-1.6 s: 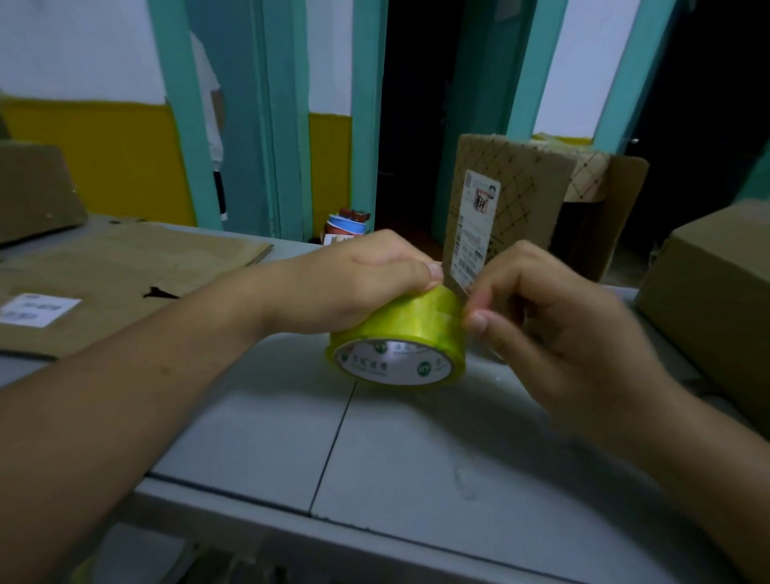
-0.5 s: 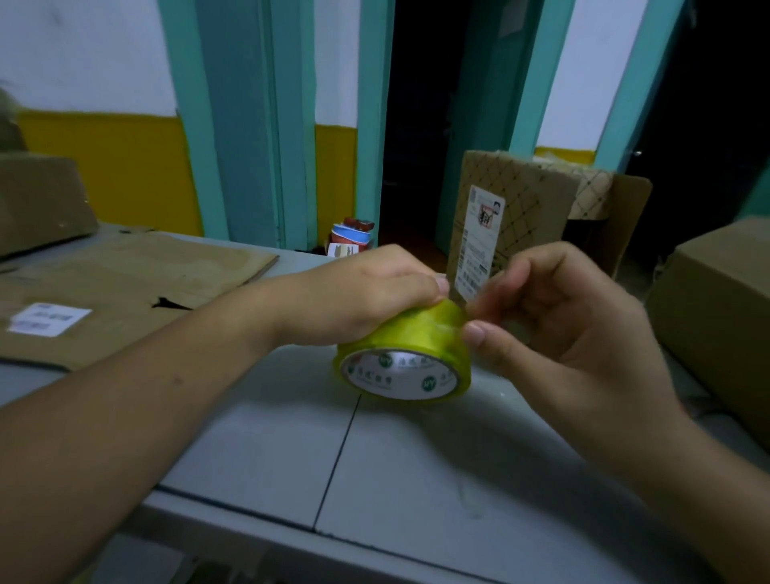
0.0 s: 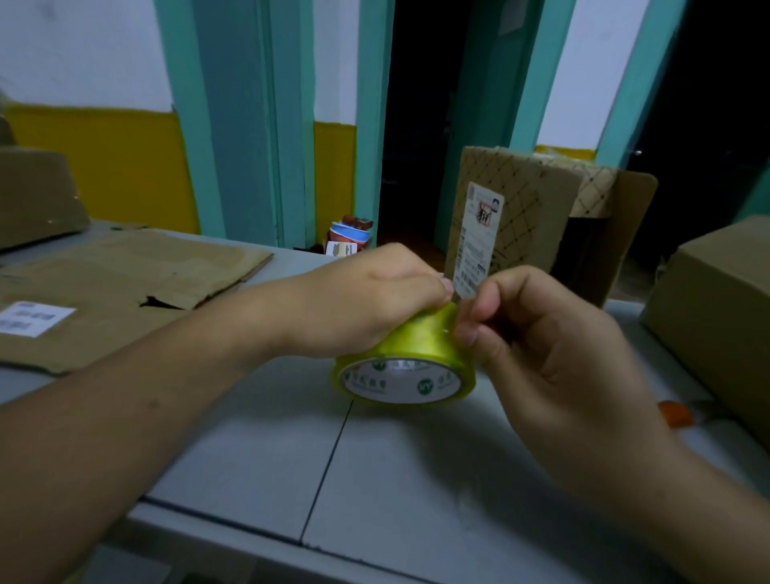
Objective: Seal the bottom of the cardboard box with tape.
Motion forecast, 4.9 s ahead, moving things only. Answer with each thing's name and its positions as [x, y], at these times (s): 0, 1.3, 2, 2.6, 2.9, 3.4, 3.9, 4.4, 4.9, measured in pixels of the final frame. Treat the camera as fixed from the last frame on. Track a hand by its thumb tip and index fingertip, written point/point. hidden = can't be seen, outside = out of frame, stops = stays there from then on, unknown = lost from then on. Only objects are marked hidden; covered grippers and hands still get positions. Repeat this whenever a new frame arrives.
left hand: [460, 284]/[425, 331] [472, 292]/[423, 337] [462, 275]/[455, 329] [479, 291]/[440, 340] [462, 281]/[438, 331] [479, 283]/[453, 330] [475, 275]/[458, 325] [478, 281]/[454, 330] [491, 278]/[464, 332]
right hand: [461, 332]/[467, 326] [471, 346]/[475, 349] [455, 355]/[470, 306] [459, 346]/[450, 340] [455, 346]/[459, 312] [460, 328]/[466, 333] [477, 325]/[468, 304] [461, 326]/[449, 335] [459, 331]/[459, 343]

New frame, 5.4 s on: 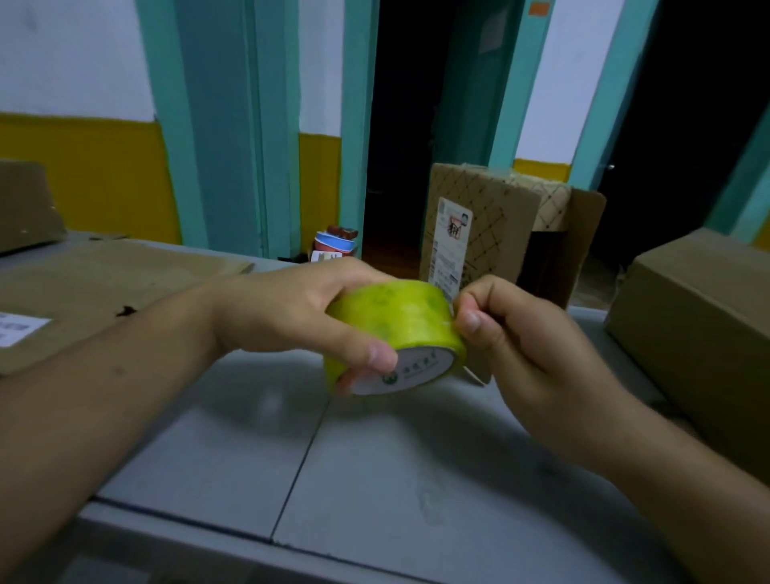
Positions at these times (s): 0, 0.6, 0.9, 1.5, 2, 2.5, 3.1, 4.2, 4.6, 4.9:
yellow packing tape roll: [396, 337] [379, 350] [378, 352] [379, 351] [382, 352] [382, 353] [386, 349] stops
left hand: [391, 362]/[415, 346] [387, 383]/[406, 365] [391, 364]/[404, 359] [381, 382]/[392, 350] [392, 356]/[390, 357] [387, 363]/[383, 360] [398, 383]/[405, 362] [391, 364]/[399, 354] [410, 376]/[404, 358] [409, 375]/[402, 359]
right hand: [457, 320]/[454, 341] [441, 355]/[427, 351] [433, 349]/[428, 361] [438, 361]/[442, 314] [440, 355]/[440, 346] [450, 349]/[441, 320] [436, 374]/[427, 362] [430, 349]/[433, 354] [437, 369]/[435, 325] [431, 368]/[438, 350]

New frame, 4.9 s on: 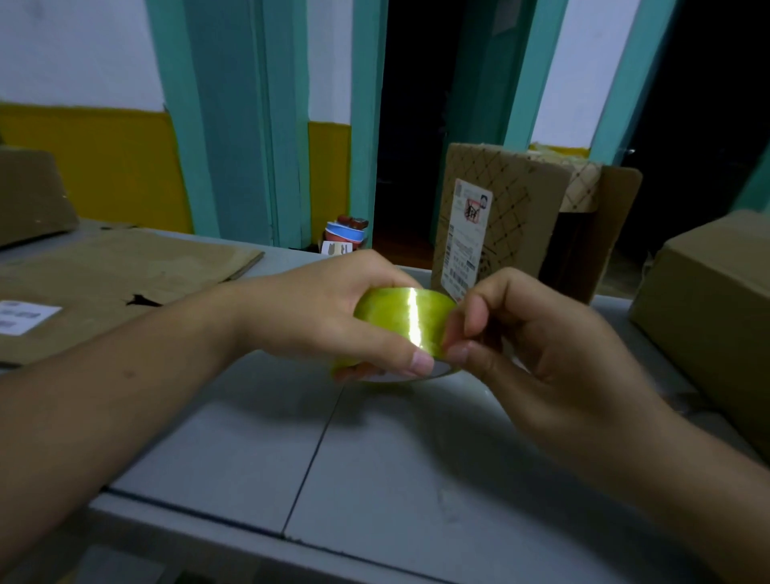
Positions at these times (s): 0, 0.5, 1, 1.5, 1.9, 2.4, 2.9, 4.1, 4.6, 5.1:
yellow packing tape roll: [399, 334] [398, 334] [398, 334] [401, 335] [402, 338] [401, 341] [406, 347] [408, 349] [416, 347] [413, 331]
left hand: [425, 364]/[419, 348] [410, 359]/[424, 348] [414, 371]/[427, 342] [429, 378]/[441, 346] [419, 375]/[424, 351] [410, 386]/[430, 355] [438, 341]/[422, 350] [432, 310]/[417, 339] [454, 287]/[425, 330] [446, 259]/[436, 321]
right hand: [450, 358]/[458, 338] [452, 347]/[446, 349] [447, 348]/[440, 333] [458, 361]/[445, 342] [450, 354]/[452, 365] [453, 360]/[453, 367] [460, 342]/[458, 355] [449, 337]/[472, 356] [472, 328]/[471, 305] [483, 301]/[476, 299]

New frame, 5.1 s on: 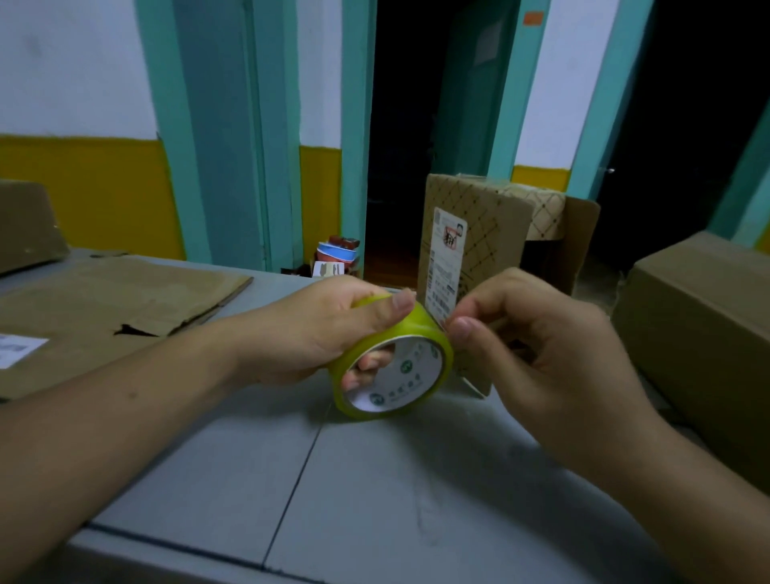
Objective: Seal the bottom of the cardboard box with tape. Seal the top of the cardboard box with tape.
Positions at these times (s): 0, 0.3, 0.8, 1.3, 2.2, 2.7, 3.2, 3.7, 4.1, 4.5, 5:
yellow packing tape roll: [391, 358] [396, 363] [385, 363] [382, 372] [396, 353] [377, 358] [372, 376] [394, 386] [349, 381] [380, 398] [460, 429]
left hand: [421, 289]/[413, 348] [441, 301]/[415, 354] [431, 326]/[414, 365] [414, 313]/[376, 359] [405, 296]/[389, 324] [354, 338]/[355, 335] [353, 391]/[333, 369] [435, 458]/[401, 420] [341, 407]/[310, 406] [366, 413]/[365, 376] [426, 363]/[515, 310]
right hand: [456, 328]/[451, 325] [447, 346]/[438, 335] [431, 379]/[430, 390] [434, 364]/[434, 377] [505, 272]/[505, 296] [514, 282]/[518, 307] [421, 403]/[441, 353] [393, 408]/[409, 430] [515, 367]/[511, 375] [598, 423]/[579, 406] [689, 341]/[642, 308]

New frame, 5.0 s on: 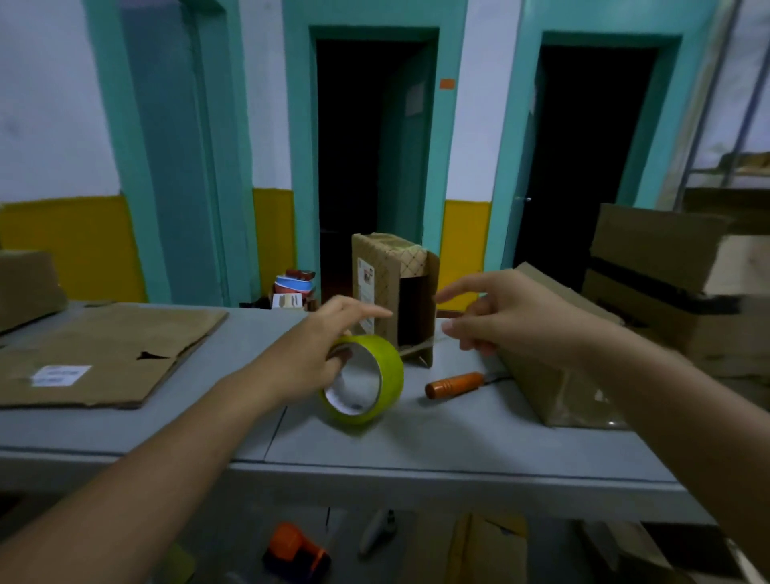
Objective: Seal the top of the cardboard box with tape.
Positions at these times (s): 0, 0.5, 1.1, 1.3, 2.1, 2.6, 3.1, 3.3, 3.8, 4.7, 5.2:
yellow packing tape roll: [361, 379] [404, 382] [419, 406] [422, 405] [417, 378] [426, 392] [427, 376] [424, 379] [412, 358] [409, 362] [411, 369]
left hand: [349, 353]/[389, 318] [405, 360]/[421, 339] [433, 385]/[434, 389] [430, 387]/[436, 385] [438, 396]/[435, 369] [434, 400]/[415, 392] [436, 295]/[453, 256] [442, 281]/[427, 264] [423, 283]/[408, 244] [422, 286]/[401, 249] [430, 290]/[408, 249]
right hand: [442, 323]/[432, 311] [435, 256]/[431, 255] [446, 266]/[440, 268] [443, 240]/[439, 245] [451, 127]/[443, 125] [454, 120]/[447, 120] [456, 119]/[448, 124] [449, 127]/[443, 131] [432, 132]/[428, 132] [427, 131]/[427, 134] [424, 136]/[425, 138]

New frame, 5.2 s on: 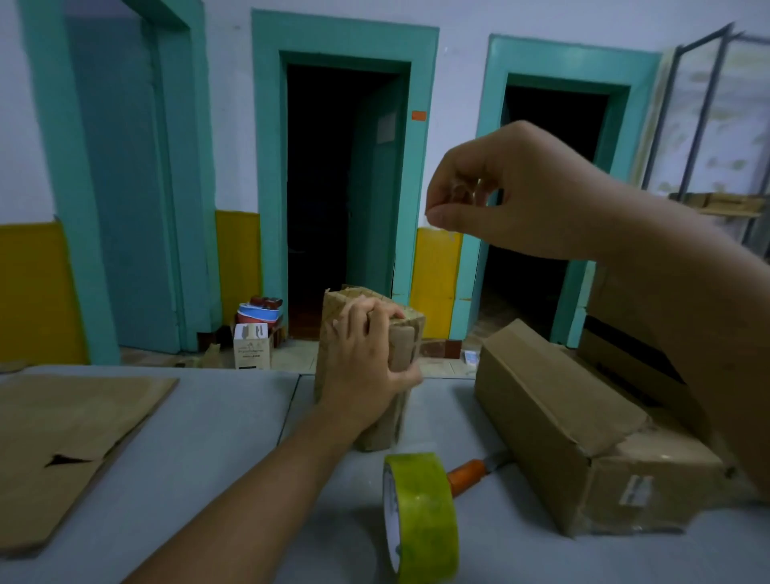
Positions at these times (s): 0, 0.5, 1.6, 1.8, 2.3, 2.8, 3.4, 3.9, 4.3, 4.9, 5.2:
yellow packing tape roll: [421, 518] [418, 514] [419, 489] [421, 496] [416, 516] [383, 477] [420, 450] [394, 419] [388, 412] [430, 425] [425, 436]
small patterned cardboard box: [373, 367] [372, 366] [407, 309] [409, 307] [383, 324] [358, 316] [292, 358] [257, 368] [250, 374] [294, 409] [302, 417]
left hand: [424, 363]/[397, 314] [404, 345]/[388, 305] [441, 300]/[405, 215] [440, 306]/[411, 207] [417, 296]/[401, 232] [378, 274]/[360, 217] [303, 317]/[311, 257] [213, 381]/[237, 310] [199, 392]/[220, 318] [254, 392]/[286, 299] [367, 415]/[374, 326]
right hand: [431, 211]/[430, 211] [420, 197]/[417, 200] [412, 200]/[401, 182] [415, 201]/[404, 184] [482, 224]/[460, 280] [384, 448]/[382, 416] [367, 430]/[376, 396] [349, 415]/[344, 369] [344, 411]/[336, 365] [371, 424]/[384, 395] [372, 423]/[380, 389]

